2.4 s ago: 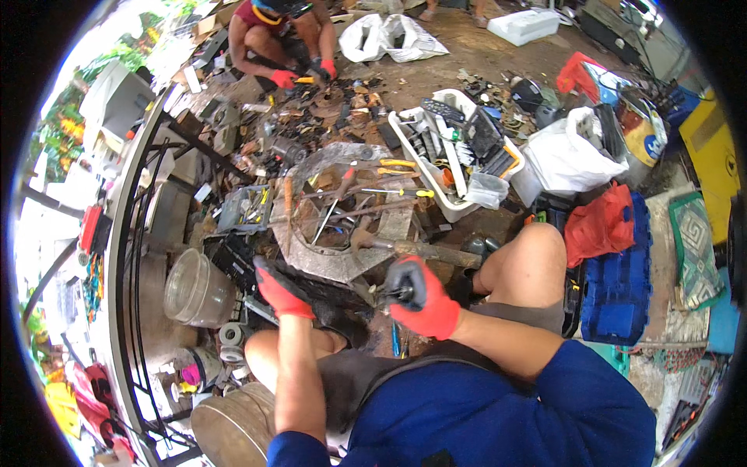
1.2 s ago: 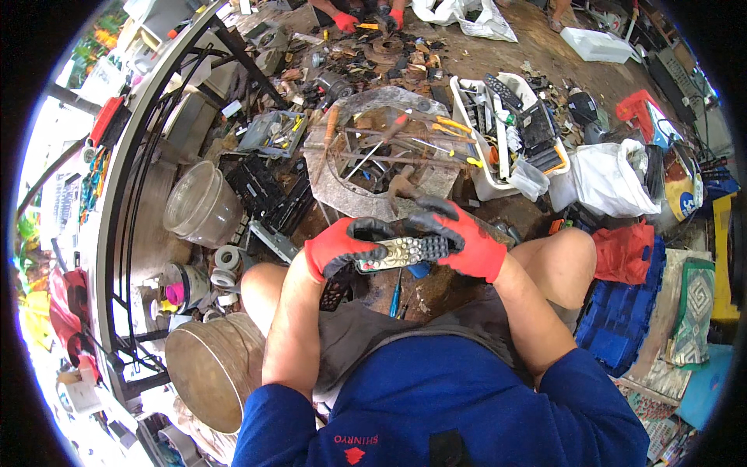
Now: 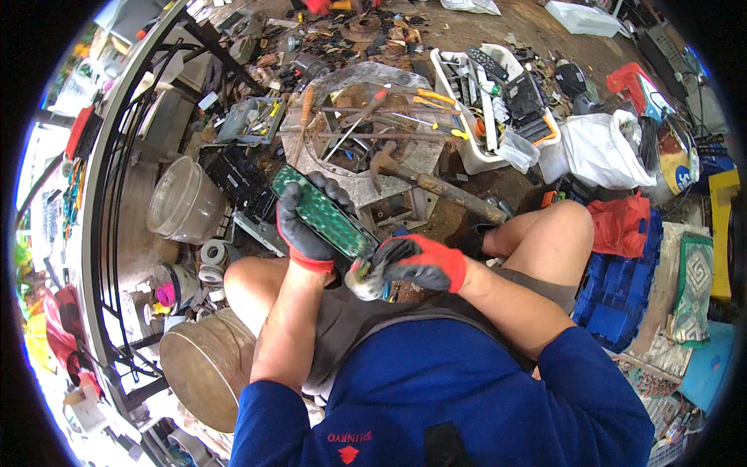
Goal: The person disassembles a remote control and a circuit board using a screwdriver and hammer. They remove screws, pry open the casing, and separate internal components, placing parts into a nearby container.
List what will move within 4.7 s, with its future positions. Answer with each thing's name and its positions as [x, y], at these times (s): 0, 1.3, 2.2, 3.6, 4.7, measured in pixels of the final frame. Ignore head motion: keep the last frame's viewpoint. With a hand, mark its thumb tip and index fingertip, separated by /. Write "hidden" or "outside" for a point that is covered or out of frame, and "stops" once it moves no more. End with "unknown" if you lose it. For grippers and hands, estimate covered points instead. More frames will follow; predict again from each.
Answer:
green and reddish circuit board: [327, 216] [311, 205] [368, 228] [416, 211] [403, 200]
black remote back casing: [323, 223] [307, 211] [364, 229] [419, 219] [407, 205]
left hand: [288, 187]/[319, 182] [263, 182]/[329, 166] [362, 193]/[393, 193] [406, 237]/[381, 203] [401, 235]/[387, 215]
right hand: [397, 272]/[380, 261] [411, 210]/[415, 192] [385, 242]/[394, 182] [451, 175]/[436, 188] [437, 190]/[424, 166]

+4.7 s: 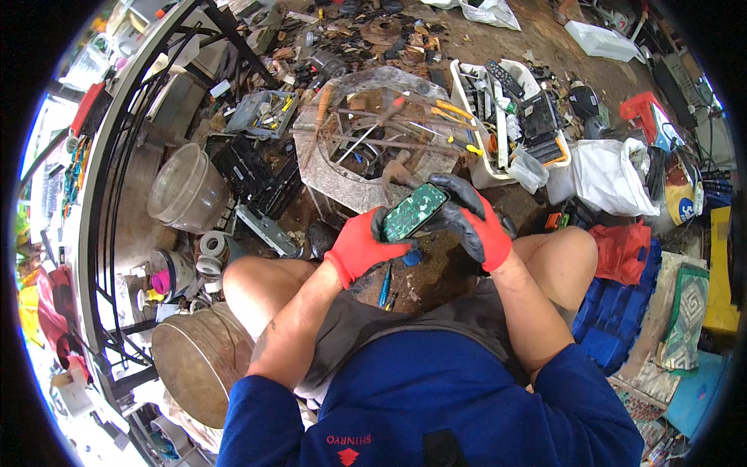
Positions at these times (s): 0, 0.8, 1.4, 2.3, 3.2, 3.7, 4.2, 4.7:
green and reddish circuit board: [413, 212] [418, 216] [423, 220] [371, 213] [372, 212] stops
black remote back casing: [417, 218] [421, 222] [423, 224] [367, 218] [369, 215] stops
left hand: [408, 248]/[395, 225] [414, 248]/[421, 250] [415, 243]/[419, 197] [352, 179]/[353, 179] [342, 174]/[359, 180] [348, 174]/[379, 161] [361, 209]/[392, 177] [352, 196]/[388, 160]
right hand: [449, 206]/[437, 180] [435, 209]/[431, 190] [433, 221]/[434, 191] [393, 255]/[391, 223] [403, 245]/[390, 232] [412, 224]/[386, 225] [414, 231]/[384, 230] [411, 233]/[382, 231]

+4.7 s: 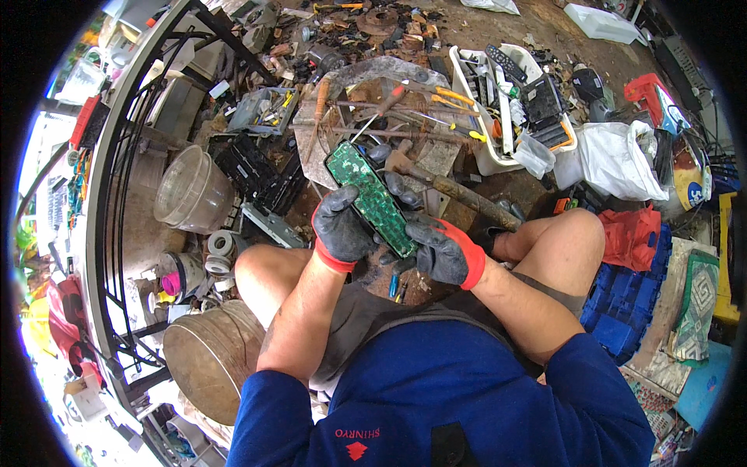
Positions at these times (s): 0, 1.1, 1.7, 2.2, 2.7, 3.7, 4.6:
green and reddish circuit board: [371, 200] [339, 192] [257, 189] [278, 190] [277, 188] [272, 189] [290, 185]
black remote back casing: [368, 204] [334, 194] [254, 194] [274, 195] [274, 193] [270, 195] [288, 190]
long red-handled screwdriver: [376, 116] [376, 116] [376, 116] [376, 116] [376, 116] [370, 273] [370, 263]
left hand: [351, 189]/[386, 151] [322, 164]/[352, 163] [214, 176]/[250, 151] [232, 172]/[279, 144] [233, 174]/[272, 143] [232, 190]/[264, 146] [274, 185]/[292, 159]
right hand: [415, 224]/[385, 223] [479, 164]/[484, 144] [444, 137]/[443, 114] [385, 118]/[379, 114] [387, 112]/[379, 110] [374, 279]/[346, 252] [373, 273]/[344, 247]

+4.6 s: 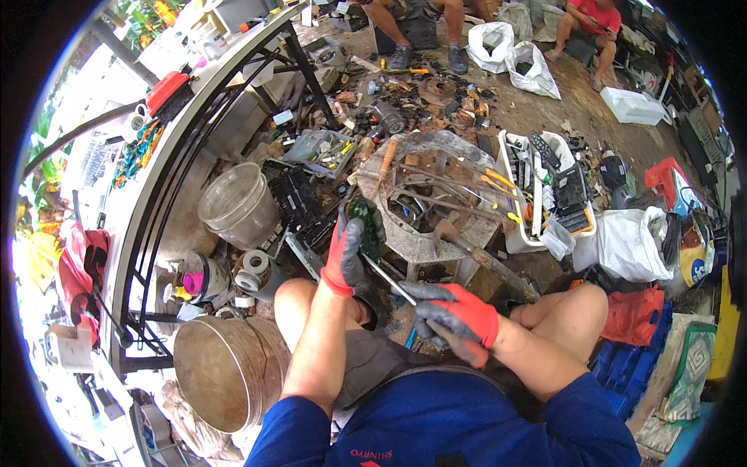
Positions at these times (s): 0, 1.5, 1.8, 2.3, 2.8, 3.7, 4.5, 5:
green and reddish circuit board: [365, 228] [360, 213] [365, 222] [374, 238] [370, 232] [370, 238] [436, 257] [431, 283]
black remote back casing: [362, 231] [363, 225] [375, 225] [370, 242] [367, 237] [368, 245] [417, 266] [418, 274]
long red-handled screwdriver: [420, 307] [432, 304] [422, 302] [432, 298] [435, 300] [434, 289] [455, 254] [446, 263]
left hand: [355, 224]/[368, 206] [372, 215]/[377, 229] [387, 209]/[375, 215] [334, 197]/[369, 207] [351, 207]/[377, 215] [344, 199]/[364, 211] [417, 225]/[435, 231] [423, 234]/[436, 238]
right hand: [422, 316]/[400, 290] [435, 308]/[413, 289] [419, 305]/[414, 279] [435, 303]/[417, 279] [436, 305]/[414, 289] [434, 294]/[429, 280] [445, 261]/[446, 253] [433, 272]/[439, 256]

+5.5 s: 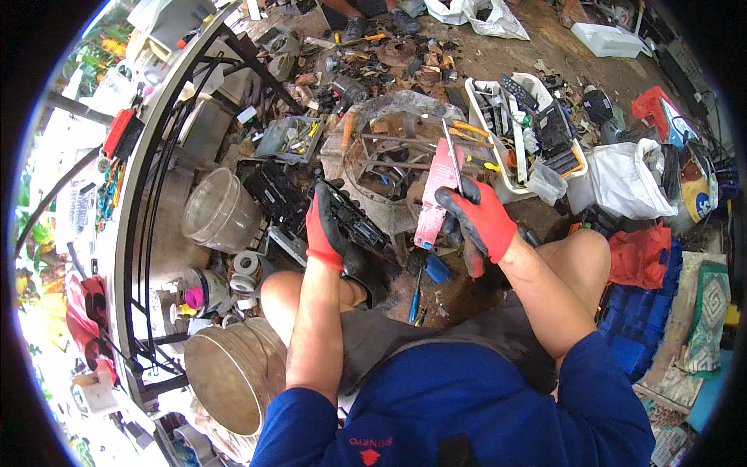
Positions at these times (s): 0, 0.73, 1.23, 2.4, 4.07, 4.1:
green and reddish circuit board: [438, 195] [419, 208] [195, 340] hidden hidden hidden
black remote back casing: [354, 219] [365, 223] hidden [400, 259] hidden hidden
long red-handled screwdriver: [461, 193] [452, 207] [246, 341] [447, 256] [565, 142] [576, 133]
left hand: [318, 186]/[339, 185] [348, 193]/[341, 187] [370, 174]/[348, 172] [380, 236]/[380, 225] [409, 253]/[403, 245] [416, 256]/[406, 249]
right hand: [446, 196]/[442, 198] [439, 211]/[431, 210] [198, 331]/[201, 313] [440, 259]/[440, 250] [556, 153]/[553, 137] [566, 140]/[563, 123]

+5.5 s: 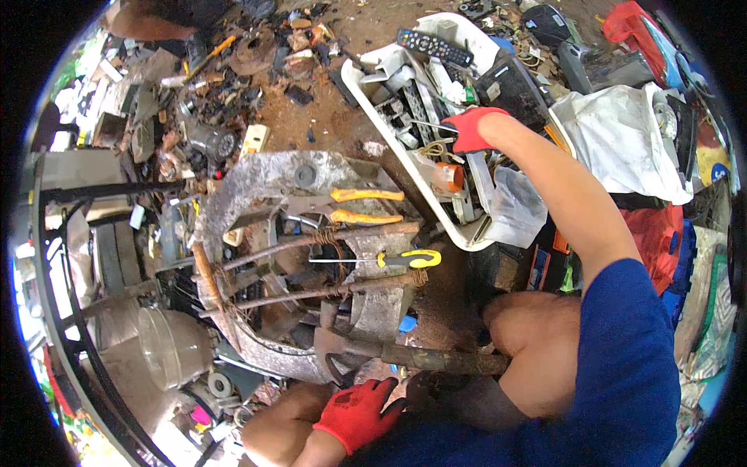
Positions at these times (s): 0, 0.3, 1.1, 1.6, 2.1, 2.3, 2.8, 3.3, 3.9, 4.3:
long red-handled screwdriver: [453, 130] [453, 143] [485, 150] [307, 366] [454, 28] [430, 36] [443, 46] [371, 212] [346, 379] [467, 123]
black remote with white logo: hidden hidden [445, 118] [264, 352] [285, 380] [282, 385] [290, 374] [262, 376] [322, 400] [281, 331]
black remote with gray and colored buttons: [434, 48] [434, 48] [434, 48] [434, 48] [434, 48] [426, 45] [440, 43] [307, 260] [295, 375] [284, 313]
left hand: [400, 406]/[388, 383] [398, 407]/[387, 381] [409, 412]/[403, 383] [269, 373]/[281, 329] [253, 376]/[270, 336] [249, 371]/[259, 341] [265, 379]/[271, 338] [241, 368]/[250, 352] [304, 386]/[304, 367] [300, 345]/[270, 321]
right hand: [458, 151]/[447, 129] [453, 157]/[450, 126] [452, 138]/[465, 124] [332, 389]/[318, 350] [434, 31]/[437, 11] [434, 46]/[433, 28] [438, 48]/[445, 38] [333, 261]/[357, 191] [341, 393]/[334, 367] [434, 133]/[443, 94]

